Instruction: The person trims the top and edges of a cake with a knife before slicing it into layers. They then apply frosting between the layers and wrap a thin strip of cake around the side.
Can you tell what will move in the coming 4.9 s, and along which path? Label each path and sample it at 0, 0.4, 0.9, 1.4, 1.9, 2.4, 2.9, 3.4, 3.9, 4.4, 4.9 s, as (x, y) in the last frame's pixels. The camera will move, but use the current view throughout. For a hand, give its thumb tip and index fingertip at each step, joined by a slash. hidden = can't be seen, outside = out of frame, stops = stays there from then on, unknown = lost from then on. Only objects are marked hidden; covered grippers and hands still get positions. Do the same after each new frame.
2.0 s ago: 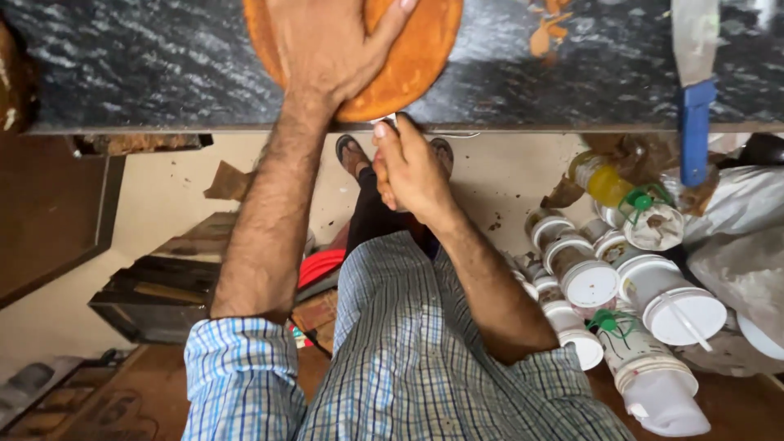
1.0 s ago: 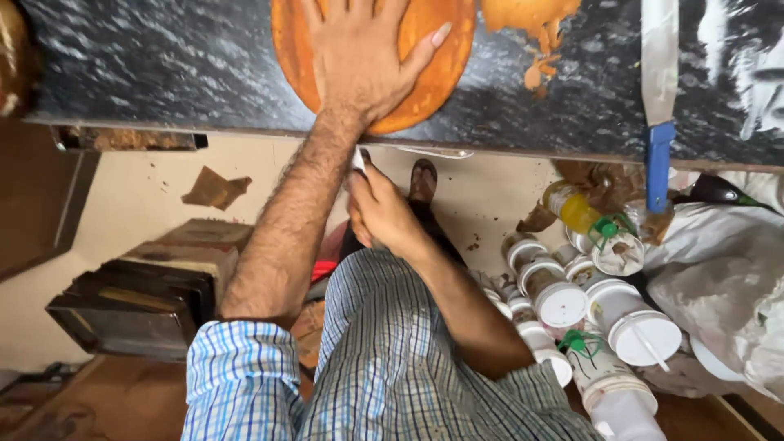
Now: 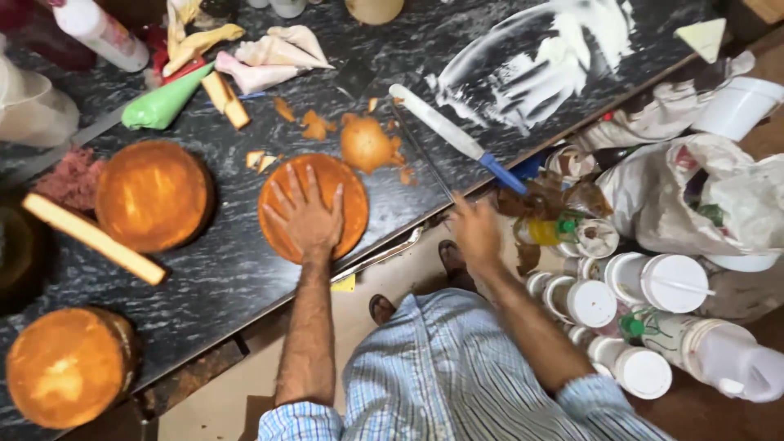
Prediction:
thin golden cake layer: (312, 208) (312, 208) (312, 208) (312, 208) (312, 208) (341, 166) (232, 249) (231, 227) (232, 222) stops
long knife with wooden handle: (429, 163) (360, 111) stops
blue-handled icing spatula: (457, 137) (474, 123) (487, 113) (523, 100) (592, 85) (551, 113) (545, 66) (518, 117) (367, 132) (353, 194) (382, 150)
left hand: (340, 189)/(308, 166) (358, 166)/(328, 144) (410, 89)/(400, 90) (393, 103)/(378, 94) (293, 225)/(256, 246) (325, 171)/(301, 177) (224, 270)/(213, 266) (226, 248)/(215, 249) (226, 243)/(218, 244) stops
right hand: (453, 216)/(455, 193) (497, 171)/(503, 137) (521, 153)/(519, 126) (560, 151)/(563, 127) (605, 119)/(611, 99) (568, 152)/(568, 131) (561, 98)/(557, 87) (521, 131)/(514, 119) (372, 148)/(352, 134) (366, 201)/(350, 189) (395, 170)/(378, 155)

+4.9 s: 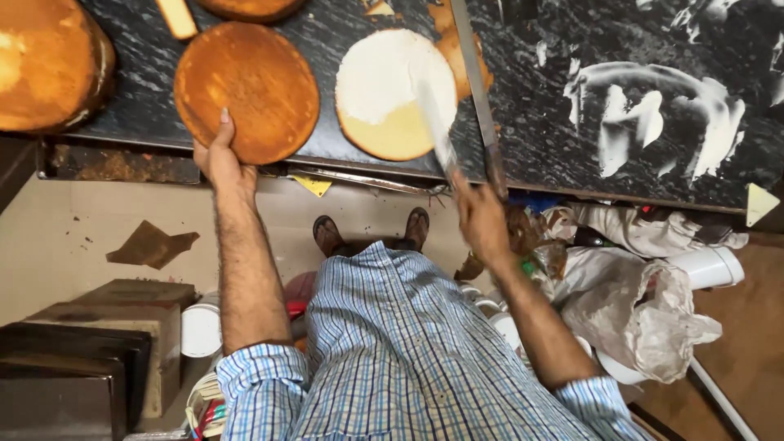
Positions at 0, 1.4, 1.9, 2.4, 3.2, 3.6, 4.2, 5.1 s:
round sponge cake: (396, 94) (396, 94) (396, 94) (378, 119) (392, 113) (391, 114) (364, 130) (324, 118)
thin golden cake layer: (246, 93) (243, 126) (406, 159) (381, 118) (395, 111) (393, 111) (366, 130) hidden
blue-handled icing spatula: (443, 149) (568, 145) (580, 141) stops
left hand: (224, 116)/(209, 105) (232, 148)/(196, 127) (373, 193)/(359, 146) (288, 140)/(251, 125) (266, 126)/(251, 117) (263, 126)/(244, 116) (346, 122)/(322, 100) (238, 125)/(209, 106)
right hand: (459, 199)/(455, 171) (564, 179)/(570, 156) (453, 124)/(452, 90) (393, 100)/(418, 47) (423, 63)/(399, 31) (365, 199)/(351, 188) (558, 171)/(551, 149) (386, 132)/(412, 88)

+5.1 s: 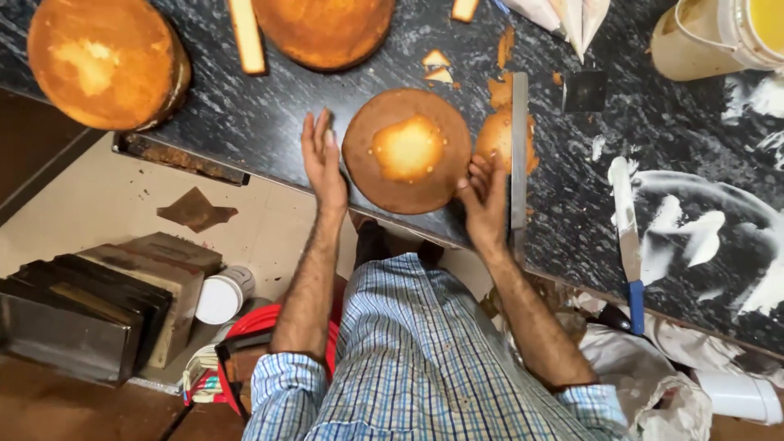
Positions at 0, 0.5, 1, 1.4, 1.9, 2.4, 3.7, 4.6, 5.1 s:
round sponge cake: (407, 151) (365, 99) stops
blue-handled icing spatula: (628, 243) (628, 243) (599, 228) (595, 221) (436, 153) (431, 184) (361, 198) (425, 173) (357, 208)
left hand: (335, 140)/(314, 116) (431, 117)/(413, 64) (451, 132)/(435, 87) (414, 104)/(399, 68) (323, 56)/(315, 29) (392, 80)/(391, 41) (297, 86)/(292, 62) (266, 125)/(264, 89) (266, 122)/(260, 80)
right hand: (459, 181)/(494, 147) (509, 168)/(542, 147) (585, 267)/(602, 248) (586, 260)/(599, 241) (433, 189)/(434, 159) (397, 225)/(413, 201) (347, 242)/(353, 217) (389, 197)/(404, 171) (340, 241)/(345, 214)

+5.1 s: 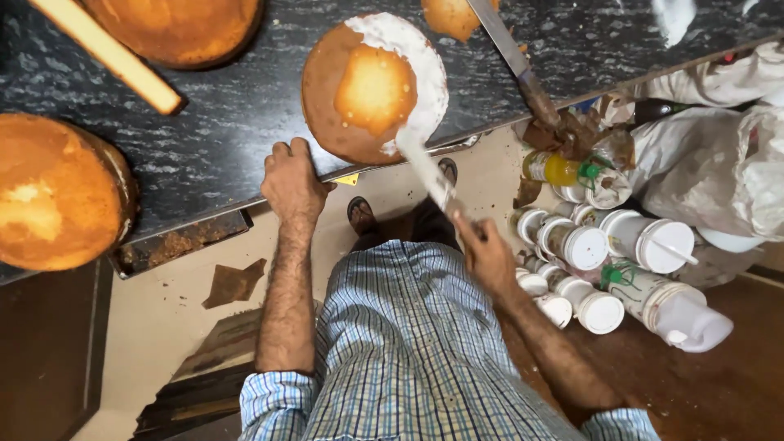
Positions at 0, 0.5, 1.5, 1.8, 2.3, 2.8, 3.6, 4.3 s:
blue-handled icing spatula: (443, 196) (488, 121) (610, 67) stops
short sponge cake strip: hidden hidden outside outside (361, 41) (379, 94) (385, 121) (388, 125)
left hand: (332, 184)/(303, 151) (334, 187)/(309, 154) (302, 143)/(277, 123) (275, 37)/(260, 11) (305, 25)/(294, 3) (355, 68)/(349, 37) (358, 64)/(356, 53) (365, 73)/(358, 63)
right hand: (465, 239)/(455, 213) (503, 175)/(499, 145) (516, 71)/(519, 43) outside (351, 46)/(349, 26) (417, 121)/(414, 101) (421, 144)/(415, 128) (422, 141)/(418, 125)

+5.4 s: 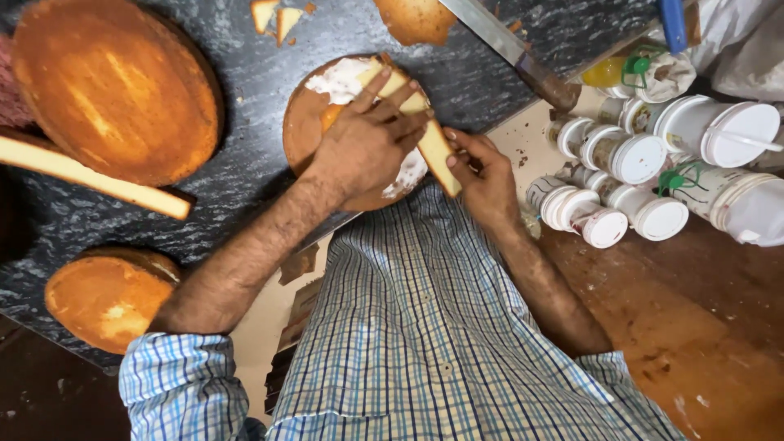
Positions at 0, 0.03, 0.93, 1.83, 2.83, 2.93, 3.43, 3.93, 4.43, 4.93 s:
short sponge cake strip: (423, 126) (423, 125) (425, 116) (438, 85) (220, 18) (219, 45) (175, 84) (27, 93) stops
small cake scrap: (288, 22) (288, 22) (288, 22) (288, 22) (288, 22) (288, 22) (288, 22) (288, 22) outside outside
left hand: (406, 149)/(420, 129) (405, 149)/(418, 130) (413, 182)/(426, 159) (408, 205)/(429, 169) (452, 152)/(382, 101) (460, 137)/(389, 90) (467, 95)/(386, 46) (426, 140)/(335, 109) (327, 276)/(307, 271) (328, 266)/(310, 260)
right hand: (448, 161)/(446, 131) (447, 160)/(446, 130) (438, 180)/(444, 172) (436, 172)/(440, 158) (379, 51)/outside (363, 66)/outside (363, 35)/outside outside outside outside

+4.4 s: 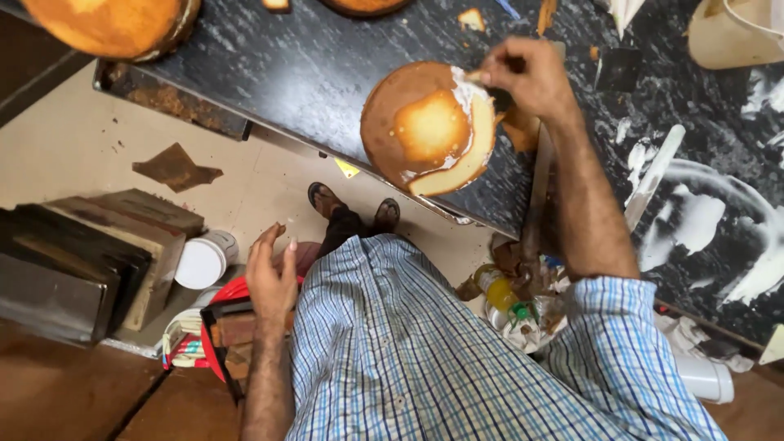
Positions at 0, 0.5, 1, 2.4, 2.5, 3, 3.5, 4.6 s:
small cake scrap: (475, 77) (469, 94) (504, 96) (504, 96) (504, 96) hidden hidden hidden
small triangular cake scrap: (472, 20) (472, 20) (488, 26) (510, 94) (510, 94) (510, 94) (510, 94) hidden
left hand: (292, 244)/(278, 225) (301, 239)/(291, 222) (295, 249)/(282, 228) (297, 252)/(288, 238) (296, 254)/(287, 239) (304, 259)/(295, 243) (267, 304)/(229, 271) (323, 397)/(322, 390)
right hand: (484, 75)/(486, 68) (471, 95)/(469, 85) (492, 24)/(505, 11) (540, 104)/(528, 80) (521, 123)/(518, 91) (452, 171)/(454, 118) (302, 277)/(294, 270) (388, 217)/(401, 199)

